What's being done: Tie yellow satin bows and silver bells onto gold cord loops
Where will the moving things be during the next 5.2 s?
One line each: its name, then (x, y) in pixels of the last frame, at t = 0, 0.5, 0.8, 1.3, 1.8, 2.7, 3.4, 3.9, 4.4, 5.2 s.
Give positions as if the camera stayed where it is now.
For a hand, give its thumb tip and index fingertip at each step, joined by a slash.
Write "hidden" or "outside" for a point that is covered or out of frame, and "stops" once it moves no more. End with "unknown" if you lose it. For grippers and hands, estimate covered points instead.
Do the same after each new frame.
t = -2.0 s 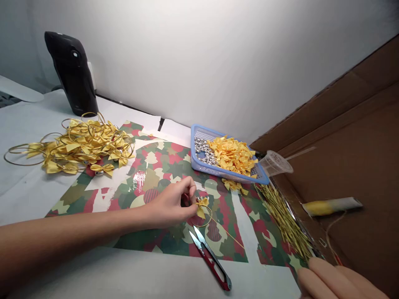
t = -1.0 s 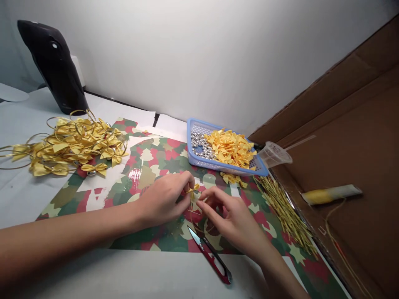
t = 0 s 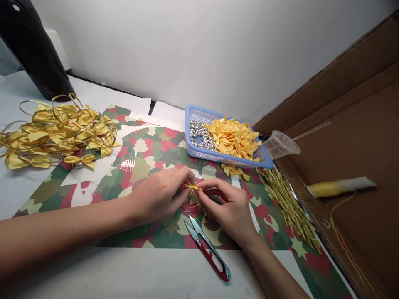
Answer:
yellow satin bow with silver bell on gold cord loop: (193, 189) (193, 189) (190, 190) (194, 193) (193, 189) (193, 187) (193, 184) (192, 182) (188, 180) (178, 182)
needle with yellow thread: hidden hidden hidden hidden hidden hidden hidden hidden (217, 182) (285, 188)
left hand: (187, 187)/(191, 187) (187, 187)/(190, 187) (186, 188)/(188, 188) (194, 197)/(189, 189) (186, 188)/(182, 187) (183, 187)/(182, 194) (184, 186)/(186, 189) (184, 183)/(185, 187) (185, 182)/(180, 182) (185, 181)/(164, 173)
right hand: (199, 190)/(197, 191) (200, 190)/(196, 189) (198, 191)/(190, 191) (197, 198)/(196, 204) (201, 197)/(200, 205) (200, 195)/(202, 203) (200, 193)/(202, 204) (199, 193)/(202, 207) (231, 180)/(235, 189) unknown

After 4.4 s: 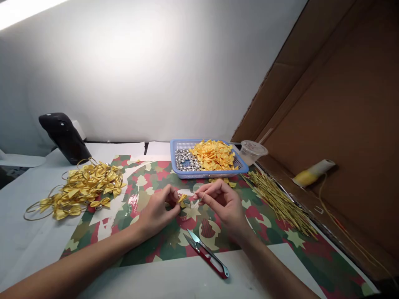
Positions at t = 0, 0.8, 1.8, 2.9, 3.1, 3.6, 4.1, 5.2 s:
yellow satin bow with silver bell on gold cord loop: (182, 200) (172, 203) (160, 214) (165, 207) (166, 207) (167, 207) (167, 208) (164, 205)
needle with yellow thread: (194, 197) (206, 192) (183, 208) hidden hidden hidden hidden hidden
left hand: (180, 203)/(176, 204) (176, 201)/(162, 199) (157, 213)/(157, 212) (163, 212)/(161, 217) (164, 212)/(162, 215) (164, 214)/(163, 217) (165, 216)/(166, 218) (162, 210)/(158, 218)
right hand: (200, 193)/(208, 199) (219, 187)/(222, 179) (207, 188)/(208, 190) (164, 218)/(164, 225) (166, 216)/(166, 222) (166, 214)/(167, 221) (166, 215)/(166, 222) (168, 214)/(167, 210)

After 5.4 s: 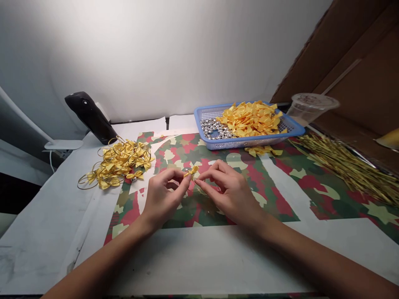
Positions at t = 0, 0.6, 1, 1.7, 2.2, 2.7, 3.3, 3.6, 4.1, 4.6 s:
yellow satin bow with silver bell on gold cord loop: (193, 172) (197, 182) (201, 183) (195, 179) (197, 186) (194, 176) (191, 168) stops
needle with yellow thread: hidden hidden hidden hidden hidden hidden (202, 175) (202, 178) (201, 184) (204, 175)
left hand: (191, 177)/(189, 185) (191, 186)/(189, 198) (192, 188)/(195, 197) (188, 184)/(188, 194) (191, 187)/(191, 200) (187, 181)/(188, 190) (191, 171)/(187, 177) (191, 172)/(187, 179) (189, 172)/(187, 177) (191, 170)/(187, 174)
right hand: (199, 179)/(198, 186) (198, 182)/(199, 190) (204, 165)/(206, 172) (203, 191)/(195, 197) (198, 178)/(194, 185) (205, 169)/(205, 177) (206, 182)/(213, 190) (203, 187)/(209, 195) (203, 188)/(208, 192) (207, 175)/(215, 179)

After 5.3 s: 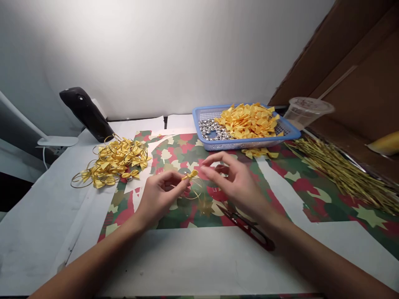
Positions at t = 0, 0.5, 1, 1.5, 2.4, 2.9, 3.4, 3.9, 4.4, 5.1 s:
yellow satin bow with silver bell on gold cord loop: (191, 177) (194, 176) (194, 177) (190, 173) (190, 173) (193, 183) (193, 187) (194, 192) (197, 190) (197, 187)
left hand: (190, 181)/(187, 187) (193, 180)/(190, 187) (192, 178)/(191, 186) (190, 175)/(190, 181) (190, 172)/(190, 182) (196, 186)/(191, 193) (191, 191)/(190, 199) (190, 195)/(191, 204) (192, 194)/(191, 202) (195, 192)/(192, 199)
right hand: (201, 168)/(205, 167) (190, 183)/(194, 179) (198, 179)/(202, 177) (201, 183)/(187, 179) (201, 185)/(187, 182) (201, 177)/(198, 179) (204, 188)/(197, 190) (205, 189)/(202, 196) (204, 189)/(204, 189) (201, 176)/(202, 180)

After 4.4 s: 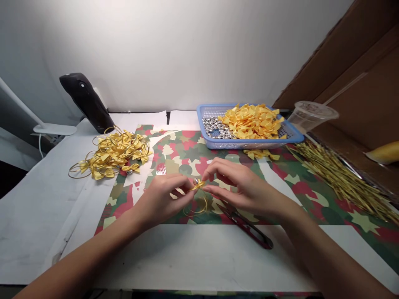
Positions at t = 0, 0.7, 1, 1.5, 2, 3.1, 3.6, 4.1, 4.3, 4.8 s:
yellow satin bow with silver bell on gold cord loop: (199, 186) (199, 183) (200, 186) (200, 186) (200, 181) (193, 171) (194, 173) (199, 186) stops
needle with yellow thread: hidden hidden (219, 162) (247, 151) (241, 159) hidden (215, 166) (230, 129) (237, 110) (254, 101)
left hand: (193, 190)/(192, 198) (196, 188)/(194, 195) (198, 190)/(193, 199) (197, 190)/(191, 199) (198, 186)/(190, 194) (191, 175)/(185, 181) (194, 178)/(186, 185) (197, 191)/(189, 199) stops
right hand: (206, 186)/(206, 186) (204, 173)/(205, 176) (229, 148)/(229, 152) (268, 123)/(269, 133) (261, 131)/(260, 139) (200, 174)/(199, 177) (220, 158)/(224, 161) (249, 95)/(261, 96) (254, 79)/(269, 83) (271, 77)/(280, 79)

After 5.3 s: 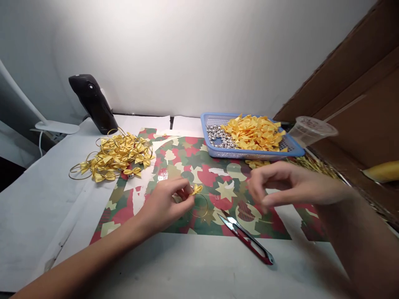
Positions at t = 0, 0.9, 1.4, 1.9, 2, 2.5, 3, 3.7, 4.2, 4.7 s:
left hand: (191, 197)/(187, 204) (195, 198)/(192, 205) (193, 197)/(191, 205) (193, 197)/(193, 204) (194, 197)/(194, 203) (193, 196)/(194, 201) (196, 197)/(197, 204) (195, 197)/(195, 204) (194, 199)/(196, 205) (192, 196)/(193, 203)
right hand: (257, 198)/(265, 203) (209, 194)/(206, 202) (207, 195)/(207, 204) (208, 195)/(209, 202) (207, 195)/(208, 200) (205, 197)/(205, 201) (206, 197)/(204, 203) (206, 199)/(203, 204) (206, 200)/(204, 205) (203, 201)/(202, 203)

